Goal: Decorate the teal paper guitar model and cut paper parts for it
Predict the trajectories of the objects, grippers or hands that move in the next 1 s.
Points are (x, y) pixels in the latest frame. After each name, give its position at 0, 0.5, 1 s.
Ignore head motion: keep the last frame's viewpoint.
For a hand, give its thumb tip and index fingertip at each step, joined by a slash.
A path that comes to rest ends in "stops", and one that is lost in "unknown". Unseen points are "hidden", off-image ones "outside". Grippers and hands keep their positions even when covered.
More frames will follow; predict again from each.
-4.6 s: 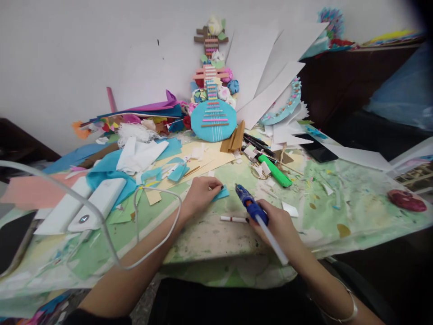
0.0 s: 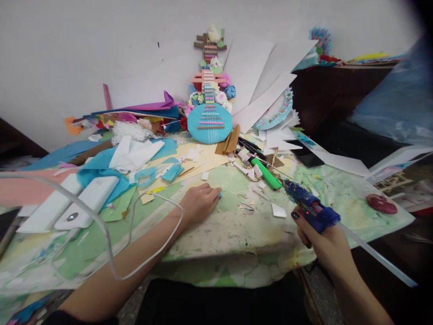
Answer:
blue hot glue gun: (311, 207) (326, 208) (323, 211)
left hand: (219, 198)/(220, 194) (217, 196)/(221, 187) (219, 225)/(228, 192)
right hand: (293, 214)/(294, 215) (306, 215)/(306, 217) (304, 219)/(304, 219)

